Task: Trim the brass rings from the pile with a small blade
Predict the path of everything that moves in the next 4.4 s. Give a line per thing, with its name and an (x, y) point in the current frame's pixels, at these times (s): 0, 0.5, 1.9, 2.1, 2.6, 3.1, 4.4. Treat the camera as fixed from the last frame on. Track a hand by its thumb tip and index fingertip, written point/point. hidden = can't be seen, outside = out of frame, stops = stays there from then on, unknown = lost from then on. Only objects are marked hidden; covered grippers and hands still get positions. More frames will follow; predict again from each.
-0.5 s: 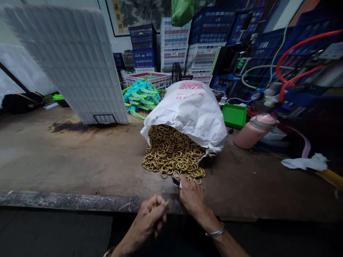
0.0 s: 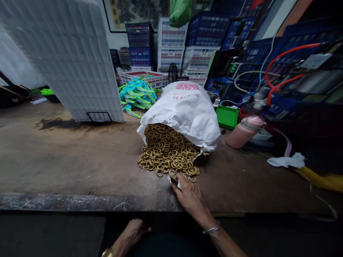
small blade with white-wrapped handle: (175, 182) (175, 182) (168, 189) (163, 194) (165, 182) (157, 176) (164, 180)
brass ring: hidden hidden (157, 189) (155, 189) (157, 196) (146, 194) hidden
right hand: (175, 184)/(175, 180) (175, 184)/(176, 180) (164, 188)/(162, 192) (167, 198)/(159, 195) (170, 186)/(165, 181) (164, 177)/(160, 175) (154, 182)/(157, 186)

